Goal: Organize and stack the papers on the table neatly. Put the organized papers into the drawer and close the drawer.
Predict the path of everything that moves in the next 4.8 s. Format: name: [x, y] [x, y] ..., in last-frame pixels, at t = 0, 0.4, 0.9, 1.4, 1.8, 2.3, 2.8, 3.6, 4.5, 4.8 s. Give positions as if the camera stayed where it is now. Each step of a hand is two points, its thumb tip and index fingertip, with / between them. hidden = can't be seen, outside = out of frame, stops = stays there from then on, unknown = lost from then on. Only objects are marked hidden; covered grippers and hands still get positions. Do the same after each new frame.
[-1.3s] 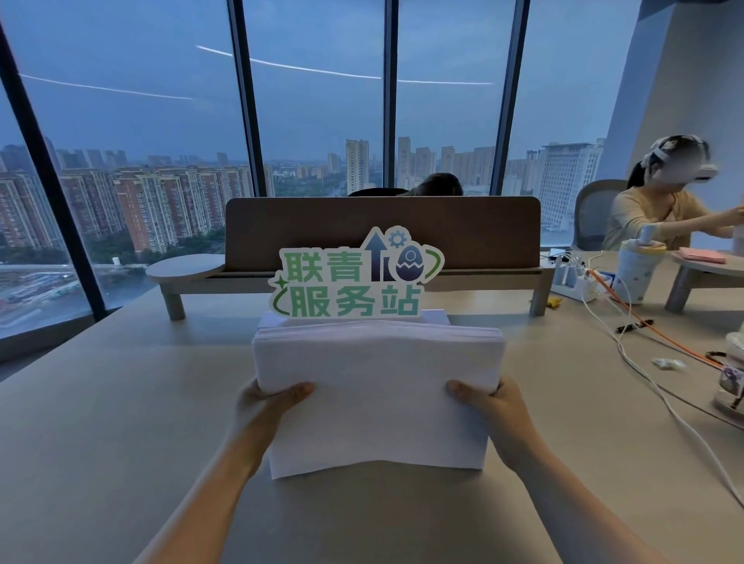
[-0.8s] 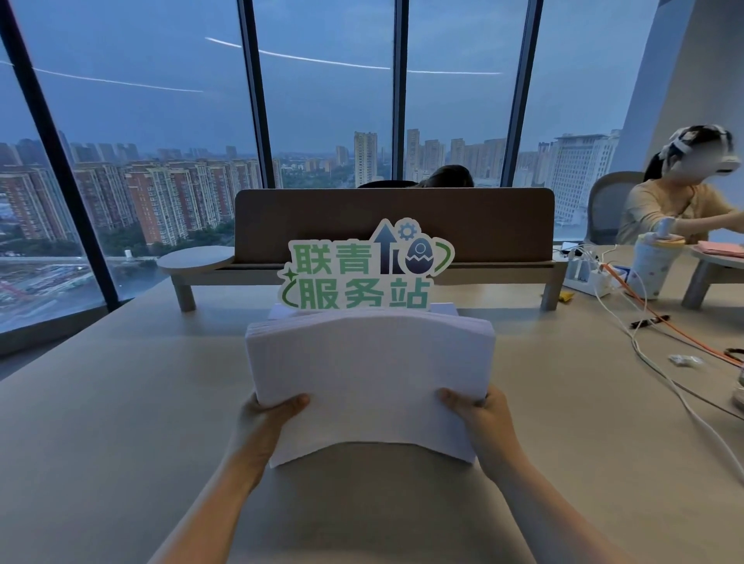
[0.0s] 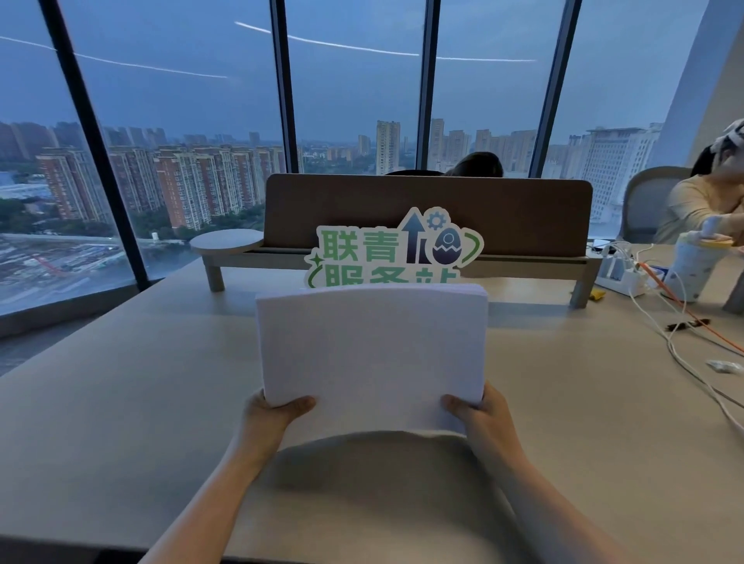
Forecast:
stack of white paper: [371, 362] [255, 352] outside outside outside outside outside outside outside outside
left hand: [313, 407]/[304, 391] [207, 407]/[189, 397] outside outside outside outside outside outside outside outside
right hand: [444, 402]/[444, 378] [357, 376]/[354, 350] [183, 404]/[172, 386] outside outside outside outside outside outside outside

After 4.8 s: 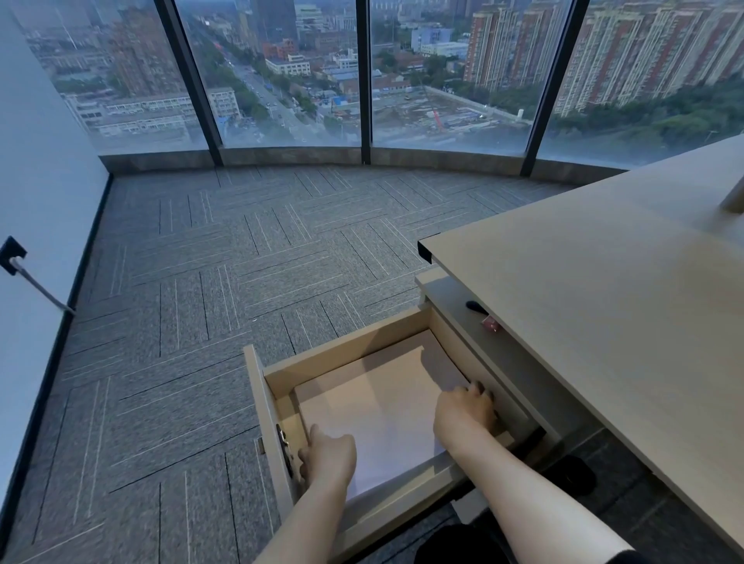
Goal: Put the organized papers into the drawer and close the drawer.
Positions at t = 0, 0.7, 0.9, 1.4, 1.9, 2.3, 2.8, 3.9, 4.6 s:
stack of white paper: [379, 413] [375, 462] [375, 462] [375, 462] [375, 462] [375, 462] [375, 462] hidden hidden
light wooden drawer: [378, 422] [378, 422] [378, 422] [367, 468] [391, 441] [420, 420] [444, 408] [476, 377] [482, 373]
left hand: [341, 445]/[317, 426] [329, 420]/[325, 404] [283, 429]/[281, 402] [270, 480]/[288, 464] [314, 470]/[336, 468] [368, 436]/[388, 428] [422, 401]/[432, 393] [486, 364]/[491, 366] [492, 382]/[496, 387]
right hand: [449, 422]/[458, 408] [399, 408]/[400, 400] [357, 444]/[365, 439] [275, 563]/[320, 542] [339, 535]/[358, 522] [409, 509]/[425, 507] [477, 483]/[509, 478] [539, 427]/[544, 457] [547, 461]/[543, 459]

